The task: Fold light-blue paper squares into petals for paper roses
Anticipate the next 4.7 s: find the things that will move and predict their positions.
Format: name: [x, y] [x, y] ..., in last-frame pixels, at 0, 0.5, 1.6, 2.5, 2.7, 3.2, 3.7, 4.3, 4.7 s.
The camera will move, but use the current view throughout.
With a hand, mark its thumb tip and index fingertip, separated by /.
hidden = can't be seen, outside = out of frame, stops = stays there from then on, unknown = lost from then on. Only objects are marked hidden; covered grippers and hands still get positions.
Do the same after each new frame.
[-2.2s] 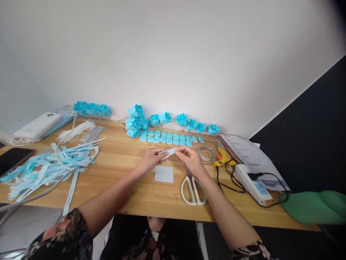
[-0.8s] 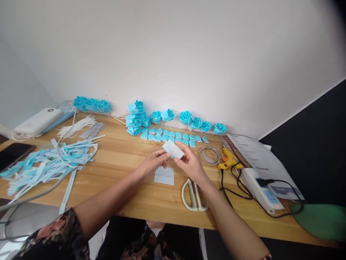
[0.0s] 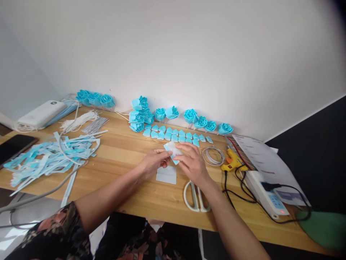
light-blue paper square: [172, 151] [173, 150] [175, 149] [178, 155] [178, 160] [175, 162] [172, 161] [173, 161] [180, 156]
left hand: [173, 152]/[170, 159] [173, 152]/[173, 153] [176, 155]/[175, 158] [175, 155]/[173, 160] [177, 158]/[173, 164] [176, 155]/[170, 164] [174, 153]/[172, 159] [176, 155]/[172, 159] [177, 159]/[174, 162]
right hand: [179, 159]/[172, 158] [176, 158]/[172, 159] [179, 154]/[180, 144] [178, 156]/[176, 148] [178, 156]/[177, 153] [180, 158]/[178, 156] [181, 157]/[175, 155] [176, 158]/[176, 163] [181, 154]/[184, 161]

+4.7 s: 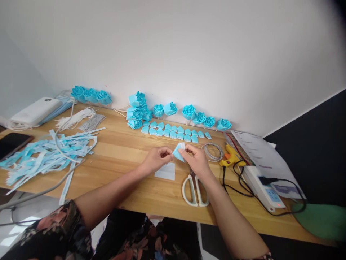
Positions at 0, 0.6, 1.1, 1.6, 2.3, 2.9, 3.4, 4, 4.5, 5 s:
light-blue paper square: [179, 152] [177, 152] [176, 152] [177, 153] [173, 148] [173, 148] [174, 148] [173, 152] [174, 159] [174, 157]
left hand: [175, 155]/[172, 158] [174, 153]/[173, 161] [174, 154]/[172, 161] [175, 153]/[173, 161] [172, 149]/[168, 157] [174, 151]/[168, 158] [174, 152]/[170, 159] [176, 157]/[169, 160] [179, 159]/[172, 162] [177, 156]/[172, 159]
right hand: [179, 150]/[183, 157] [181, 149]/[180, 156] [179, 150]/[181, 159] [177, 152]/[179, 159] [179, 154]/[172, 152] [177, 153]/[178, 151] [177, 152]/[175, 142] [175, 155]/[172, 149] [178, 155]/[173, 155] [180, 155]/[172, 153]

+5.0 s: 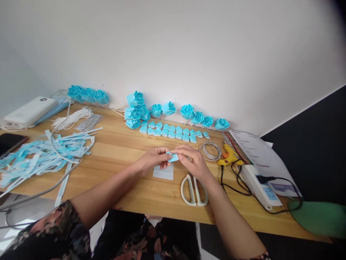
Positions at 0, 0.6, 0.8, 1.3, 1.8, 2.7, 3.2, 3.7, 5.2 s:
right hand: [179, 155]/[170, 153] [176, 155]/[173, 145] [176, 153]/[174, 143] [176, 153]/[173, 143] [178, 152]/[174, 144] [176, 154]/[177, 157] [176, 154]/[179, 158] [179, 151]/[181, 155] [191, 160]/[189, 161]

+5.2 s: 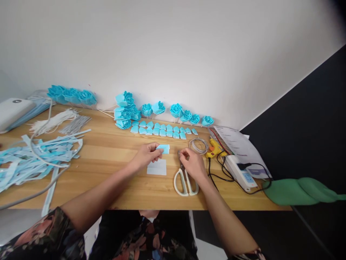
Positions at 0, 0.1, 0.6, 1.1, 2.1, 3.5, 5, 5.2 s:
light-blue paper square: [163, 149] [163, 149] [164, 149] [164, 149] [185, 203] [180, 197] [172, 163] [171, 163]
small white tape strip: hidden hidden hidden hidden hidden [174, 158] [184, 153] [182, 154]
left hand: [165, 150]/[160, 155] [165, 150]/[160, 155] [165, 150]/[160, 155] [165, 150]/[160, 155] [183, 203]/[184, 205] [172, 195]/[177, 200] [174, 164]/[168, 168] [174, 163]/[167, 167]
right hand: [182, 155]/[180, 156] [182, 154]/[181, 156] [183, 153]/[180, 155] [180, 156]/[178, 154] [196, 175]/[188, 169] [176, 162]/[174, 158] [188, 154]/[184, 153] [188, 156]/[182, 155]

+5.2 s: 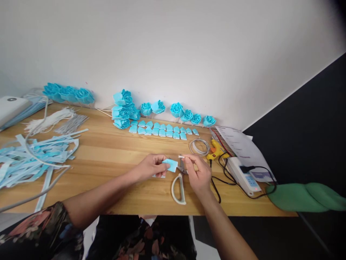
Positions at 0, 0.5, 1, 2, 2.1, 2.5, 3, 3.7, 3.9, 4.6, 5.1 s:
light-blue paper square: [170, 165] [168, 161] [165, 153] [165, 154] [165, 155] [167, 159] [167, 159] [167, 158] [166, 159] [167, 160] [170, 158]
small white tape strip: [182, 156] [182, 157] [180, 157] [178, 157] [179, 158] [174, 158] [170, 159] [169, 161] [170, 161] [182, 154] [173, 162]
left hand: [173, 166]/[166, 170] [171, 163]/[164, 167] [167, 154]/[160, 160] [167, 155]/[160, 160] [167, 155]/[161, 161] [169, 160]/[163, 164] [169, 159]/[163, 165] [171, 163]/[167, 164] [171, 163]/[166, 164] [170, 163]/[165, 164] [169, 157]/[167, 164]
right hand: [188, 159]/[182, 157] [186, 159]/[182, 159] [178, 163]/[177, 167] [181, 160]/[178, 162] [183, 159]/[180, 160] [179, 162]/[174, 159] [174, 164]/[169, 161] [174, 166]/[168, 162] [173, 165]/[168, 162] [185, 154]/[181, 155] [176, 159]/[172, 160]

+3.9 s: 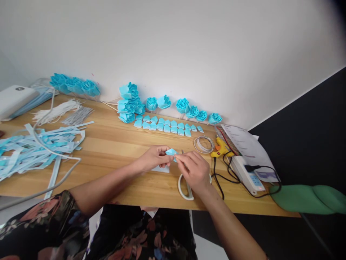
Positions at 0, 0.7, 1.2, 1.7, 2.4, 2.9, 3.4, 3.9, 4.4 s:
small white tape strip: [175, 157] [188, 150] [179, 158] [178, 158] [180, 160] [185, 165] [186, 170] [193, 174] [176, 181]
left hand: [177, 158]/[172, 159] [176, 158]/[170, 159] [176, 152]/[172, 159] [177, 154]/[172, 159] [176, 157]/[171, 160] [177, 156]/[172, 161] [175, 154]/[172, 157] [173, 150]/[168, 155] [174, 151]/[169, 156]
right hand: [179, 160]/[174, 158] [192, 150]/[187, 151] [182, 155]/[178, 156] [182, 155]/[178, 156] [181, 162]/[173, 154] [189, 161]/[178, 154] [191, 166]/[180, 156] [197, 172]/[189, 170] [179, 180]/[172, 165]

